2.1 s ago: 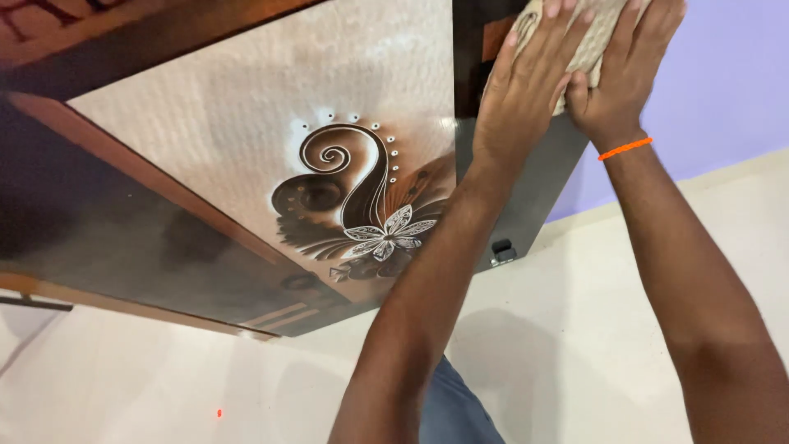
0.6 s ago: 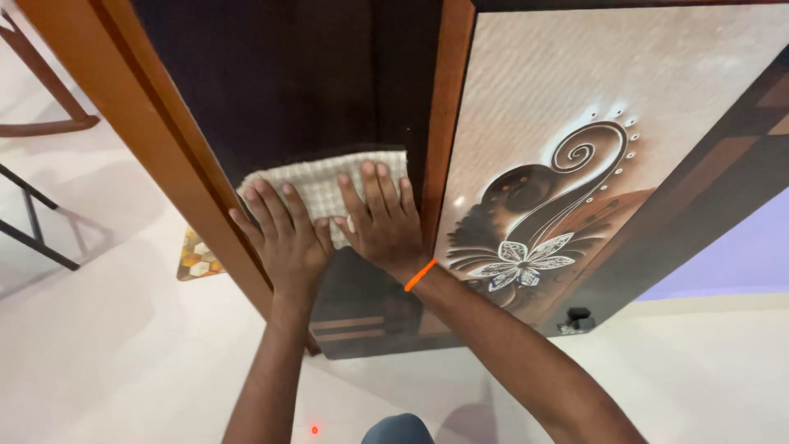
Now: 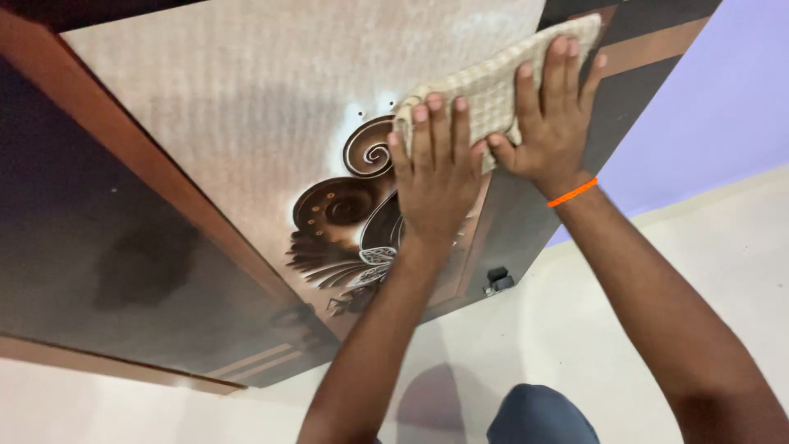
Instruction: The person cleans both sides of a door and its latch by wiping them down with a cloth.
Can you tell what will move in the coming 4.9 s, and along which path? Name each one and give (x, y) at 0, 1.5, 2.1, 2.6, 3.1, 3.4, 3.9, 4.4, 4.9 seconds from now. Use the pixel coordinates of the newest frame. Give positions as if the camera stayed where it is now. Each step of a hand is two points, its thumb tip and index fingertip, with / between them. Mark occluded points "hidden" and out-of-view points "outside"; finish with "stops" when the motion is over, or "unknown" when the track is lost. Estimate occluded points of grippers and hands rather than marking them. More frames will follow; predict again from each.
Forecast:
beige checked cloth: (496, 94) (205, 366) (491, 232) (579, 213) (261, 378) (213, 392) (342, 330) (595, 217) (517, 264)
left hand: (480, 143)/(457, 100) (217, 386)/(162, 384) (481, 268)/(464, 248) (552, 239)/(569, 225) (273, 393)/(236, 396) (240, 402)/(189, 418) (356, 344)/(316, 347) (589, 253)/(599, 231) (492, 322)/(492, 292)
right hand: (489, 134)/(526, 62) (215, 383)/(211, 356) (494, 249)/(510, 216) (573, 229)/(606, 196) (293, 377)/(273, 358) (241, 406)/(218, 400) (366, 340)/(354, 328) (595, 226)/(624, 202) (512, 283)/(545, 257)

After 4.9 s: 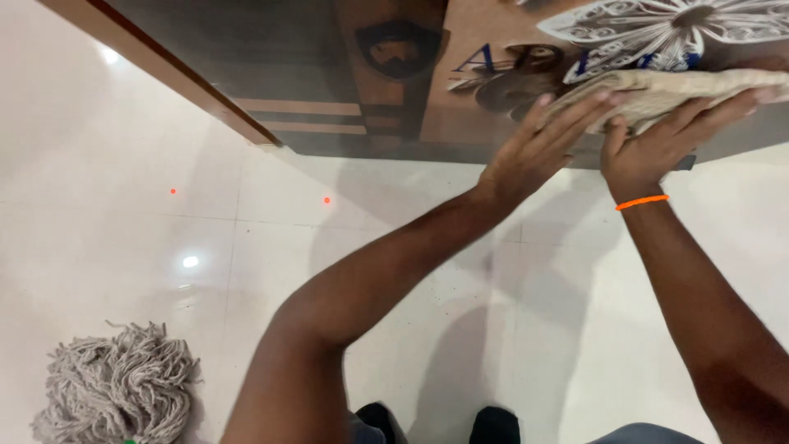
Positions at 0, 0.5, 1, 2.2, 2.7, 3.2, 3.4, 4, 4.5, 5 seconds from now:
beige checked cloth: (660, 95) (255, 111) (271, 113) (620, 159) (272, 170) (365, 183) (484, 187) (472, 195) (291, 190) (389, 184)
left hand: (561, 158)/(604, 112) (258, 158)/(214, 120) (327, 164)/(263, 121) (515, 189)/(552, 165) (274, 210)/(241, 175) (381, 224)/(348, 189) (462, 233)/(464, 197) (457, 237)/(439, 205) (323, 210)/(284, 191) (419, 218)/(385, 188)
right hand: (619, 125)/(708, 104) (283, 139)/(272, 117) (316, 140)/(295, 113) (579, 190)/(632, 163) (315, 192)/(293, 174) (406, 205)/(392, 187) (509, 209)/(508, 199) (493, 216)/(486, 199) (332, 213)/(309, 191) (430, 203)/(409, 186)

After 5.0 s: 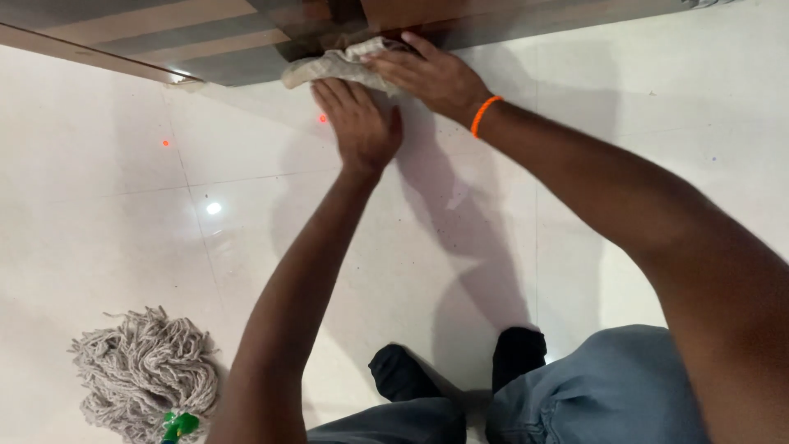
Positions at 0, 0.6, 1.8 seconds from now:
beige checked cloth: (345, 65) outside hidden
left hand: (393, 106)/(341, 72) (697, 55)/outside unknown
right hand: (402, 82)/(370, 63) (738, 23)/outside unknown

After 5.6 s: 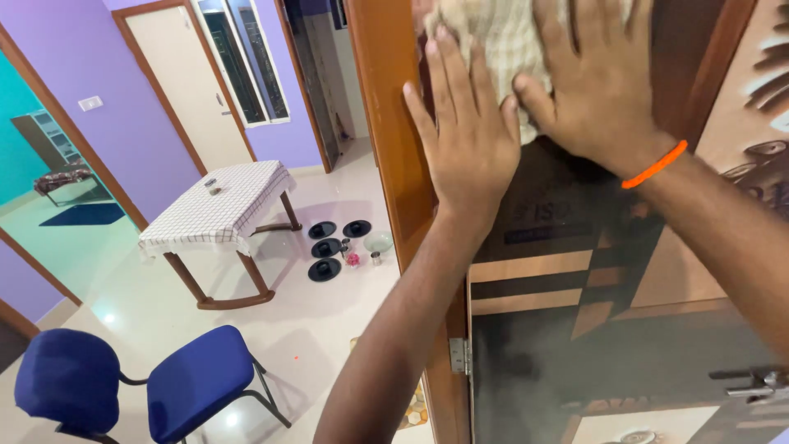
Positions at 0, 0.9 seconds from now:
beige checked cloth: (508, 49) (535, 19)
left hand: (508, 86)/(467, 36) (529, 32)/outside
right hand: (512, 99)/(535, 22) (545, 32)/outside

